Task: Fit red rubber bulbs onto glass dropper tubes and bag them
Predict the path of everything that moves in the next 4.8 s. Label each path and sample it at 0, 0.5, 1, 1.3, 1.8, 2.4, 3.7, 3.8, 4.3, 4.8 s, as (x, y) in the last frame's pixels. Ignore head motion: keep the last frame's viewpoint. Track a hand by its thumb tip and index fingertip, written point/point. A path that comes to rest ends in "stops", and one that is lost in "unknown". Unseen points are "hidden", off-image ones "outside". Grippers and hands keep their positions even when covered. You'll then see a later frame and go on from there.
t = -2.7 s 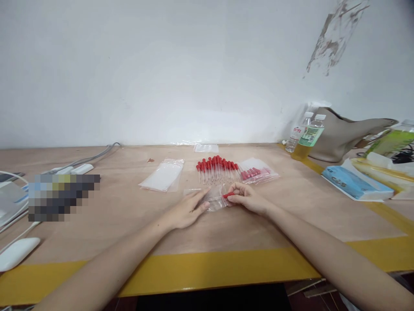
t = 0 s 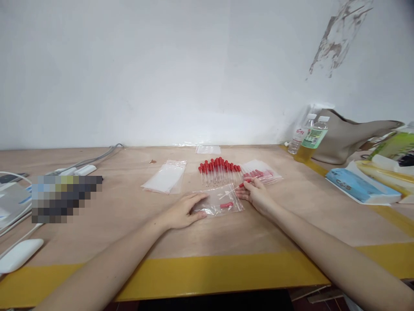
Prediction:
glass dropper with red bulb: (237, 188) (223, 200) (219, 205) stops
glass dropper with red bulb: hidden hidden hidden hidden (248, 181) (246, 184) (221, 201) stops
glass dropper with red bulb: hidden hidden hidden hidden hidden hidden hidden hidden (248, 177) (233, 189)
left hand: (206, 214)/(211, 195) (206, 214)/(211, 195) (206, 214)/(205, 207) (206, 214)/(209, 204) (206, 215)/(210, 202) (206, 215)/(211, 199) (207, 214)/(204, 207) (207, 214)/(208, 203) (207, 214)/(211, 197) (207, 214)/(211, 195)
right hand: (242, 182)/(245, 179) (234, 202)/(228, 199) (242, 173)/(242, 172) (236, 174)/(237, 172) (246, 176)/(252, 163) (246, 180)/(252, 173) (239, 174)/(238, 170) (235, 174)/(234, 171) (247, 174)/(254, 161) (238, 184)/(242, 182)

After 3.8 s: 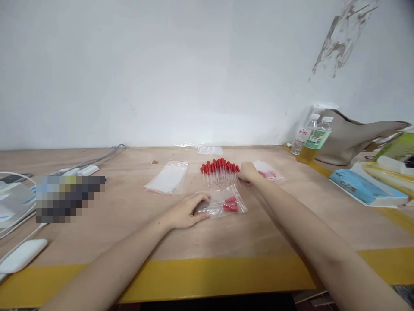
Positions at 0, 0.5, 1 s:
glass dropper with red bulb: hidden (251, 177) (236, 190)
left hand: (210, 215)/(211, 204) (210, 216)/(214, 198) (210, 215)/(214, 196)
right hand: (237, 174)/(237, 172) (250, 174)/(257, 161) (241, 185)/(245, 183)

